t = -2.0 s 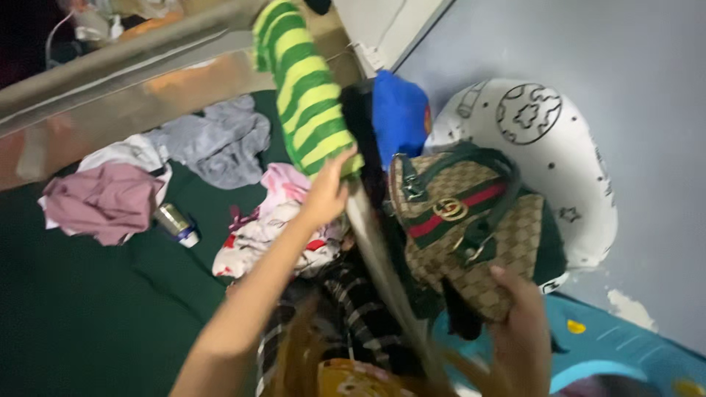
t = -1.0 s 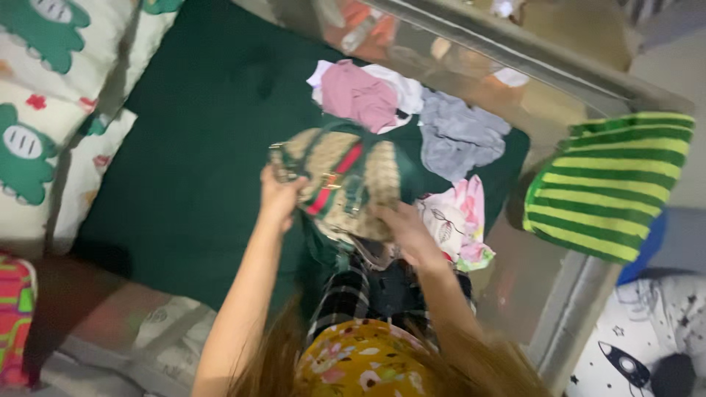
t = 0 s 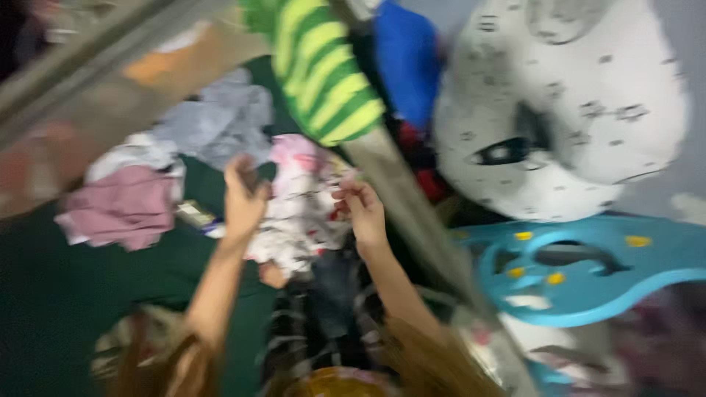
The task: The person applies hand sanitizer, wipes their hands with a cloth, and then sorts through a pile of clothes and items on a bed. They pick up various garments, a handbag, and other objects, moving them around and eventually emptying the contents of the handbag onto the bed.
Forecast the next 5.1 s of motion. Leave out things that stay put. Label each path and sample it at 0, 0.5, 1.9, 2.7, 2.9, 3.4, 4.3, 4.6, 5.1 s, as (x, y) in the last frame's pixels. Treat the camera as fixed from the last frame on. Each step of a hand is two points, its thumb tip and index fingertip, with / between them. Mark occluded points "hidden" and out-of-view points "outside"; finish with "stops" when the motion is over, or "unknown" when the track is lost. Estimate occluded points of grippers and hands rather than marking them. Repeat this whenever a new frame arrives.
maroon garment: (413, 143) (413, 143) (367, 153) (446, 174) (371, 199) (226, 257) (106, 209) (138, 240) (133, 245)
left hand: (264, 183)/(241, 159) (387, 67)/(404, 48) (389, 47)/(392, 32) (295, 224)/(290, 191) (294, 272)/(255, 218) (181, 331)/(155, 310) outside (41, 344)/outside (159, 285)/(115, 261)
right hand: (349, 194)/(343, 189) (417, 170)/(415, 166) (362, 159)/(368, 150) (454, 190)/(449, 170) (301, 285)/(289, 238) (163, 376)/(159, 349) (1, 353)/outside (132, 336)/(119, 297) (193, 309)/(182, 295)

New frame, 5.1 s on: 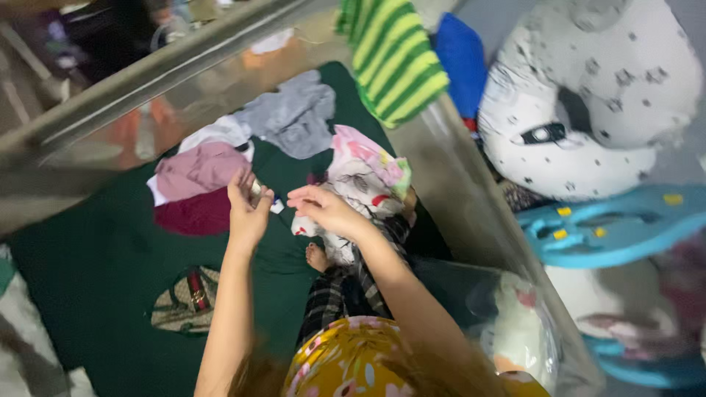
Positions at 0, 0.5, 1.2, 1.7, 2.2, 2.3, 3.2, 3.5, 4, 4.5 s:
left hand: (269, 191)/(241, 168) (369, 151)/(351, 126) (412, 105)/(393, 85) (375, 124)/(360, 103) (305, 169)/(285, 150) (284, 190)/(265, 174) (167, 381)/(159, 375) (180, 358)/(173, 353) (182, 329)/(173, 326) (176, 333)/(167, 333)
right hand: (300, 203)/(290, 195) (384, 156)/(377, 147) (423, 118)/(422, 106) (393, 135)/(393, 118) (316, 184)/(311, 171) (299, 199)/(292, 187) (182, 236)/(180, 237) (204, 227)/(202, 232) (149, 233)/(153, 241) (187, 265)/(188, 268)

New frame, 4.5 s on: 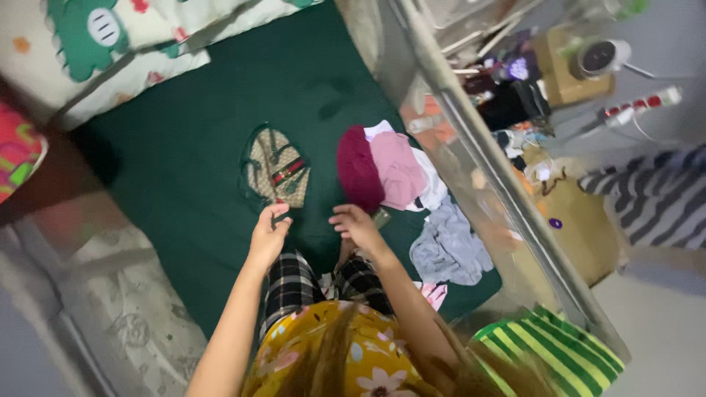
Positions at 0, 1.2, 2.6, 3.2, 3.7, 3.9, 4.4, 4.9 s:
beige patterned handbag: (276, 169) (277, 163) (276, 202) (283, 193) (281, 200) (282, 200) (275, 208) (274, 199)
left hand: (289, 219)/(287, 207) (283, 197)/(278, 178) (250, 221)/(248, 214) (270, 223)/(269, 218) (276, 226)/(275, 213) (262, 221)/(262, 208) (248, 215)/(240, 199) (234, 211)/(237, 194)
right hand: (343, 213)/(338, 208) (285, 196)/(272, 179) (274, 167)/(272, 163) (287, 156)/(287, 151) (276, 159)/(275, 153) (275, 158)/(277, 154) (269, 189)/(259, 192) (309, 184)/(306, 182)

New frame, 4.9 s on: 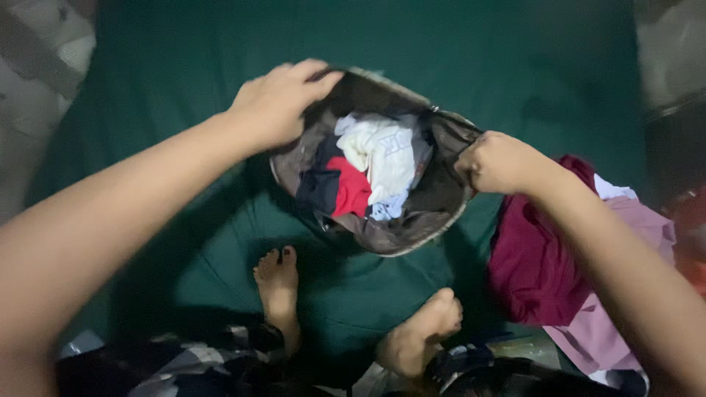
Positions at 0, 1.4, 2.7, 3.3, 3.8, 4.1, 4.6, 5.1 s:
beige patterned handbag: (373, 163) (342, 130) (375, 164) (352, 156) (365, 149) (381, 174) (397, 177) (356, 168)
red and black baby garment: (334, 185) (671, 36) (449, 72) stops
cream baby shirt with lettering: (381, 154) (564, 87) (509, 122) stops
thin white cloth: (346, 126) (346, 126) (388, 171) (442, 125) (564, 149) (531, 201) stops
light blue panda-print garment: (386, 206) (386, 206) (386, 206) (386, 206) (386, 206) (386, 206) (344, 187) (384, 137)
left hand: (295, 109)/(338, 75) (278, 53)/(322, 12) (305, 99)/(366, 65) (299, 95)/(347, 51) (293, 71)/(346, 27) (356, 105)/(411, 63) (325, 115)/(389, 81) (300, 119)/(351, 63)
right hand: (472, 183)/(466, 177) (633, 46)/(647, 21) (403, 198)/(380, 186) (469, 136)/(459, 119) (570, 131)/(574, 112) (390, 169)/(396, 158) (351, 221)/(346, 170) (392, 135)/(394, 102)

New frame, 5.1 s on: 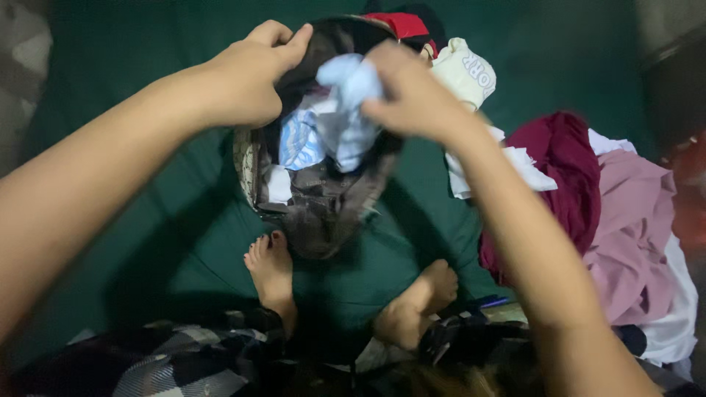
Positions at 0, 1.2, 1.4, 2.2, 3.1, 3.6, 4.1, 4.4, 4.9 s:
beige patterned handbag: (322, 143) (299, 158) (299, 158) (299, 158) (305, 149) (293, 139) (293, 143) (281, 141) (318, 150)
light blue panda-print garment: (353, 108) (434, 57) (427, 50) (411, 37) (425, 125) (435, 141) stops
left hand: (262, 97)/(309, 29) (402, 95)/(399, 0) (410, 81)/(395, 52) (374, 43)/(371, 33) (349, 91)/(349, 40) (273, 123)/(259, 104) (289, 67)/(275, 73) (230, 55)/(218, 49) (309, 42)/(297, 45)
right hand: (363, 105)/(361, 69) outside/(475, 1) (468, 7)/outside outside (442, 122)/(440, 108) (309, 155)/(287, 133) (322, 175)/(282, 136) (378, 181)/(355, 167) (304, 170)/(306, 123)

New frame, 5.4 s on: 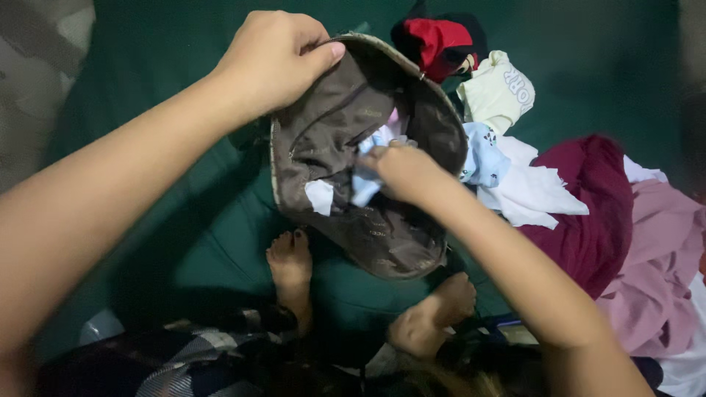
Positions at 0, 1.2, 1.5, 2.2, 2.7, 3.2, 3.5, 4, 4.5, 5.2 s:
beige patterned handbag: (362, 160) (347, 145) (368, 156) (347, 146) (307, 134) (308, 127) (317, 134) stops
blue and white wavy-patterned diaper: (373, 165) (565, 94) (545, 113) stops
white baby garment with orange detail: hidden hidden hidden (377, 148) (390, 115) (512, 69) (591, 126) (684, 183) outside outside
left hand: (338, 49)/(322, 53) (358, 9)/(346, 2) (405, 40)/(378, 40) (347, 34)/(327, 31) (301, 45)/(285, 27) (316, 56)/(324, 10) (395, 94)/(412, 56) (429, 131)/(439, 99) (523, 177)/(553, 147) (434, 153)/(448, 120)
right hand: (388, 186)/(364, 169) (445, 101)/(441, 88) (362, 153)/(363, 140) (381, 148)/(377, 140) (427, 109)/(410, 79) (552, 62)/(552, 50) (612, 113)/(610, 107) outside outside outside

